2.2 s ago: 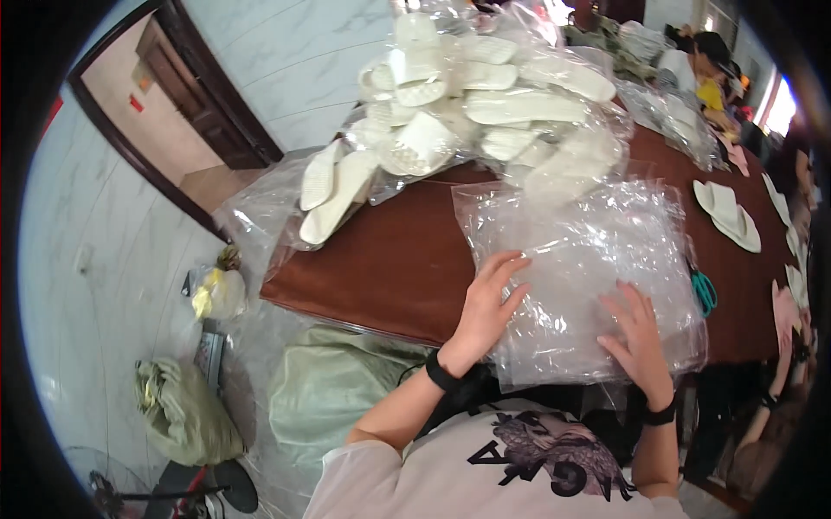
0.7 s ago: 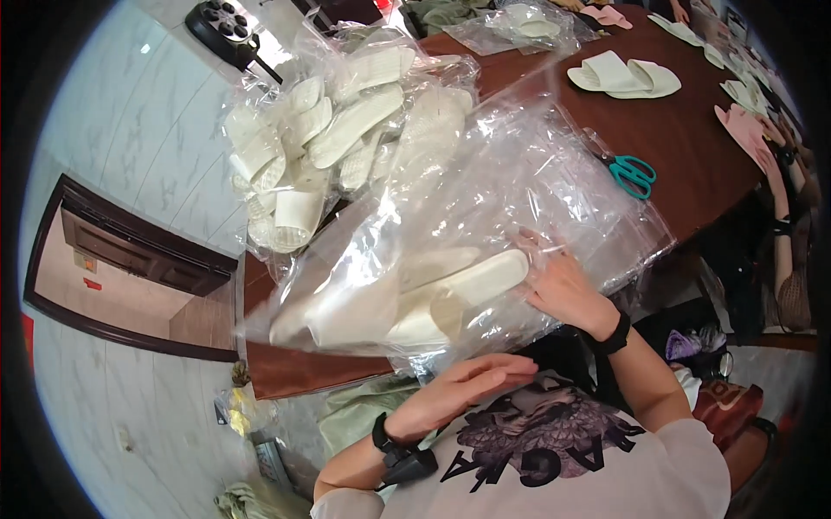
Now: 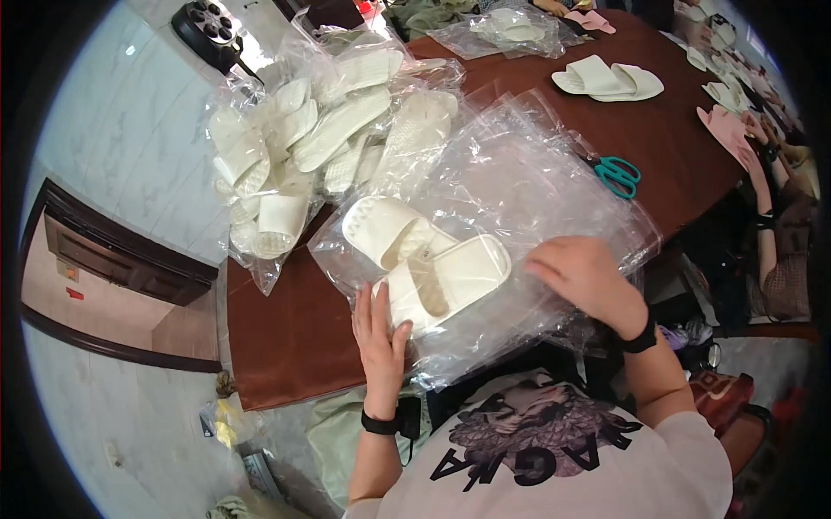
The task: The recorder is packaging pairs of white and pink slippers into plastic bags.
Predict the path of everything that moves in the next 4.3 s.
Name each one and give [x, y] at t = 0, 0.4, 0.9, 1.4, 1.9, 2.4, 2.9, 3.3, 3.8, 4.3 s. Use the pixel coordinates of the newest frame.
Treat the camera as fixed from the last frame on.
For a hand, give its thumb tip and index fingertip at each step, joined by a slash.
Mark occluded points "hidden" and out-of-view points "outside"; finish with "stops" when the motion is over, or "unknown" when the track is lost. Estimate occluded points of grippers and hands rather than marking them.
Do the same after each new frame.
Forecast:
pair of white slippers: [422, 259] [422, 259] [422, 259] [432, 256] [440, 255] [437, 250] [458, 231] [495, 210] [592, 203] [590, 189]
clear plastic bag: [461, 247] [463, 239] [455, 241] [448, 245] [449, 245] [439, 246] [449, 242] [457, 240] [467, 254] [469, 253]
left hand: [410, 321]/[385, 287] [418, 320]/[388, 285] [425, 320]/[388, 284] [421, 322]/[386, 284] [433, 321]/[394, 282] [439, 327]/[398, 282] [447, 325]/[411, 280] [446, 324]/[413, 282] [447, 326]/[420, 284] [405, 315]/[394, 275]
right hand: [536, 272]/[535, 257] [537, 190]/[537, 189] [559, 175]/[544, 186] [498, 244]/[493, 233] [494, 257]/[498, 236] [491, 265]/[488, 241] [523, 228]/[505, 202] [564, 196]/[542, 170] [654, 176]/[628, 156] [652, 147]/[619, 128]

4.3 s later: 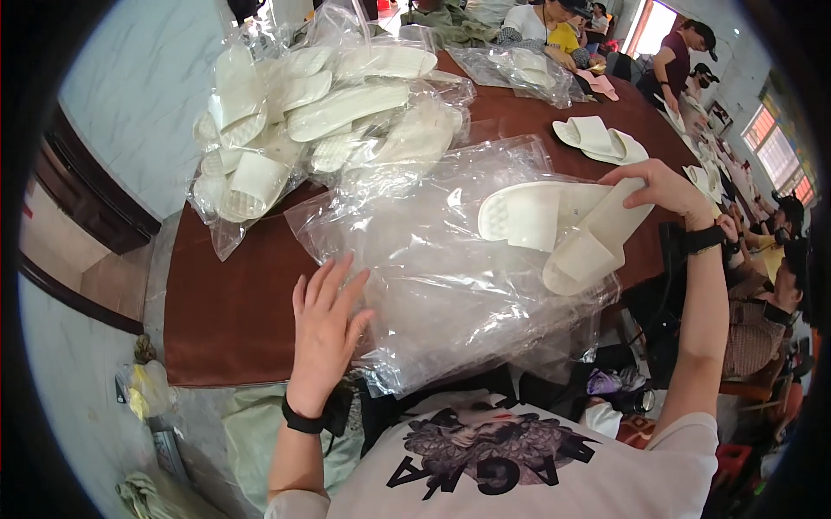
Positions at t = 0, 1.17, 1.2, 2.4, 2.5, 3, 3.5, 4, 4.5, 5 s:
pair of white slippers: [569, 231] [634, 197] stops
clear plastic bag: [448, 266] [458, 251] [456, 250] [520, 235] [520, 235] [520, 235] hidden hidden hidden hidden
pair of white slippers: [413, 145] [413, 145] [413, 145] [374, 95] [376, 86] outside [390, 219] [405, 224] [464, 255] [467, 256]
clear plastic bag: [415, 143] [415, 143] [415, 143] [373, 95] [375, 86] outside [404, 220] [411, 227] [452, 258] [453, 261]
left hand: [370, 316]/[367, 272] [388, 290]/[376, 239] [388, 290]/[376, 239] [341, 85]/[338, 86] [346, 63]/[343, 65] [352, 37]/[339, 18] [260, 178]/[324, 191] [330, 148]/[349, 149] [378, 247]/[355, 191] [403, 282]/[383, 230]
right hand: [634, 207]/[608, 185] [514, 267]/[506, 229] [516, 266]/[509, 230] [500, 270]/[497, 237] [500, 271]/[498, 237] [504, 271]/[503, 237] [506, 268]/[504, 234] [508, 267]/[506, 233] [513, 261]/[513, 226] [539, 198]/[536, 207]

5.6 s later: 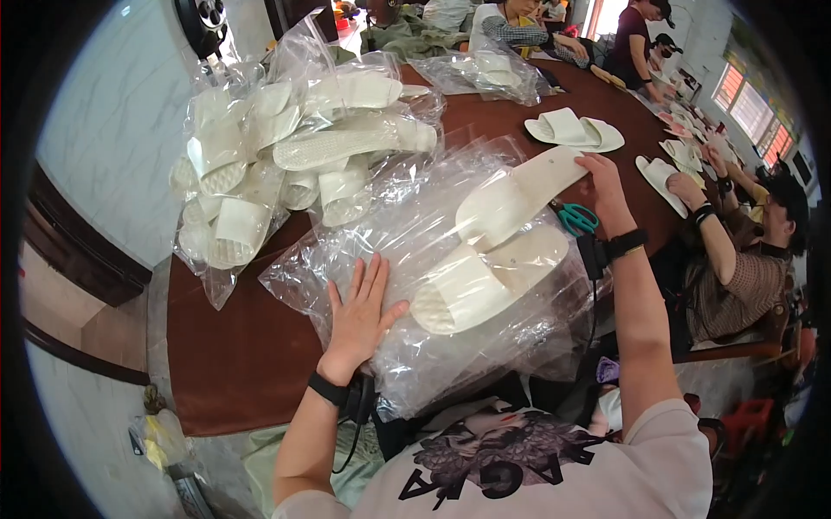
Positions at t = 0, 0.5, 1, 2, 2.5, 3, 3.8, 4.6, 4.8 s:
pair of white slippers: [500, 244] [494, 241] [497, 236] [513, 225] [553, 193] [610, 164] stops
clear plastic bag: [461, 279] [455, 277] [446, 285] [447, 274] [455, 273] [436, 274] stops
pair of white slippers: [217, 145] [217, 145] [217, 145] [217, 145] [217, 145] [217, 145] [217, 145] [227, 147] [234, 108]
clear plastic bag: [217, 141] [217, 141] [217, 141] [217, 141] [217, 141] [217, 141] [217, 141] [228, 141] [235, 107]
left hand: [406, 307]/[382, 262] [400, 304]/[376, 258] [374, 362]/[385, 343] [402, 336]/[387, 287] [400, 335]/[385, 287] [400, 336]/[383, 288] [255, 201]/[241, 186] [185, 171]/[194, 168] [160, 142]/[173, 135]
right hand: [578, 157]/[573, 159] [542, 225]/[536, 227] [553, 209]/[547, 206] [565, 174]/[569, 175] [633, 169]/[624, 168] [584, 182]/[584, 160] [533, 263]/[513, 245] [524, 263]/[502, 245] [522, 263]/[502, 246]

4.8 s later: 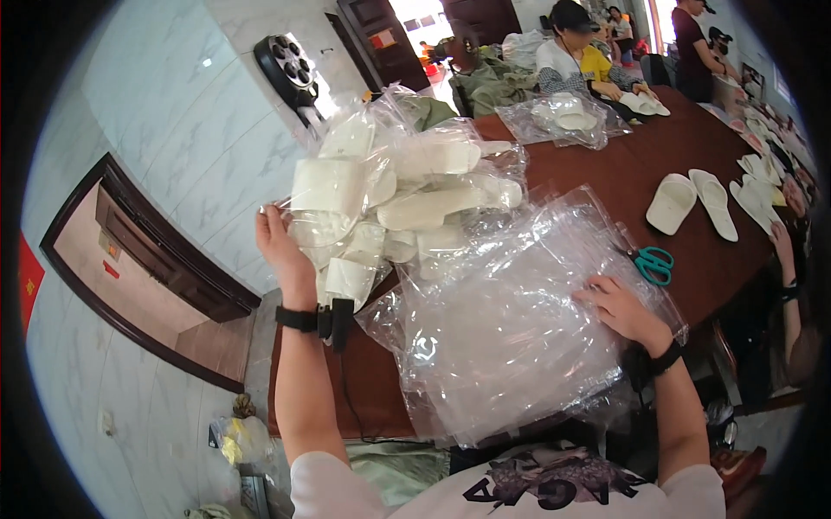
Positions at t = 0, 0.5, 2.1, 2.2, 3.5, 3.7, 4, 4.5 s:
pair of white slippers: [331, 182] [531, 341] [518, 343] [517, 343] [496, 338] [498, 342] [494, 343] [519, 285]
clear plastic bag: [331, 182] [541, 326] [525, 340] [524, 340] [516, 333] [518, 337] [514, 337] [530, 294]
left hand: [269, 207]/[280, 202] [469, 367]/[470, 334] [490, 394]/[476, 325] [490, 395]/[476, 324] [430, 303]/[440, 289] [429, 309]/[438, 293] [412, 309]/[430, 298] [429, 337]/[450, 331]
right hand: [599, 313]/[579, 297] [601, 310]/[586, 288] [603, 316]/[598, 292] [602, 316]/[597, 289] [579, 322]/[583, 278] [572, 327]/[573, 287] [570, 325]/[570, 287] [586, 293]/[586, 262]

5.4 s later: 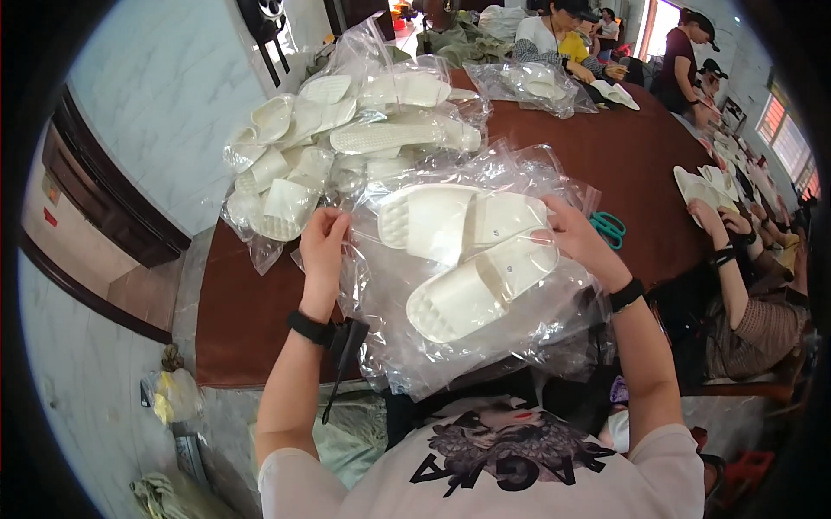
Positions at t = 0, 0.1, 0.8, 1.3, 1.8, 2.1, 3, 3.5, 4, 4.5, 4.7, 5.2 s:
pair of white slippers: [467, 256] [485, 237] [516, 237] [513, 247] [540, 228] [543, 234] [631, 181] [642, 191] stops
clear plastic bag: [454, 266] [456, 252] [472, 263] [478, 264] [478, 258] [470, 259] [470, 259] [470, 259] [470, 259] [470, 259] [470, 259] hidden
pair of white slippers in a clear bag: [322, 104] [322, 104] [322, 104] [322, 104] [322, 104] [322, 104] [322, 104] [322, 104] [322, 104] [345, 82] [327, 100] [425, 240]
left hand: [345, 217]/[346, 215] [337, 224]/[337, 227] [416, 312]/[390, 253] [405, 253]/[395, 209] [413, 265]/[393, 225] [437, 333]/[441, 274] [429, 360]/[437, 308] [397, 325]/[391, 280] [368, 140]/[353, 100] [314, 28]/[327, 31] [295, 2]/[314, 7] [394, 238]/[383, 184]
right hand: [536, 233]/[535, 206] [551, 228]/[548, 204] [574, 215]/[568, 199] [571, 217]/[568, 197] [595, 206]/[594, 195] [601, 204]/[605, 195] [657, 165]/[663, 149] [534, 278]/[526, 251] [532, 278]/[527, 250] [527, 281]/[524, 254] [528, 282]/[524, 254] [531, 270]/[527, 252]

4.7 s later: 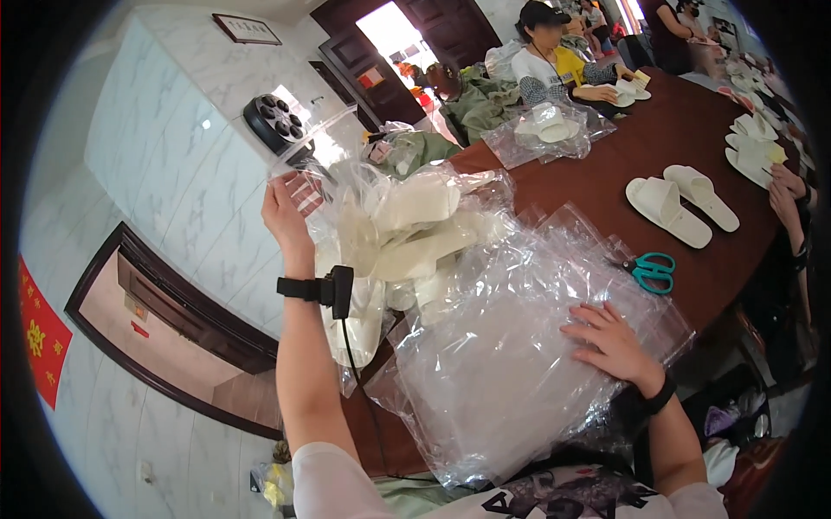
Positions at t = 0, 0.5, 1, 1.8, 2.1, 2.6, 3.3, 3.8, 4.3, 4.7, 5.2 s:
pair of white slippers in a clear bag: [344, 253] [466, 350] [466, 350] [450, 346] [457, 332] [471, 343] [403, 306] [338, 274] [499, 326] [513, 310] [513, 310]
left hand: [279, 181]/[298, 175] [437, 354]/[414, 312] [425, 389]/[424, 358] [424, 391]/[432, 369] [413, 361]/[419, 336] [457, 414]/[459, 360] [350, 338]/[371, 331] [231, 310]/[261, 272] [400, 346]/[412, 333] [443, 381]/[423, 363] [445, 390]/[435, 368]
right hand: [576, 357]/[568, 331] [576, 346]/[570, 328] [615, 274]/[612, 253] [583, 402]/[564, 381] [574, 401]/[557, 380] [571, 406]/[558, 386] [553, 416]/[533, 386] [554, 413]/[537, 385] [550, 413]/[535, 384] [540, 408]/[527, 378] [533, 331]/[531, 300]

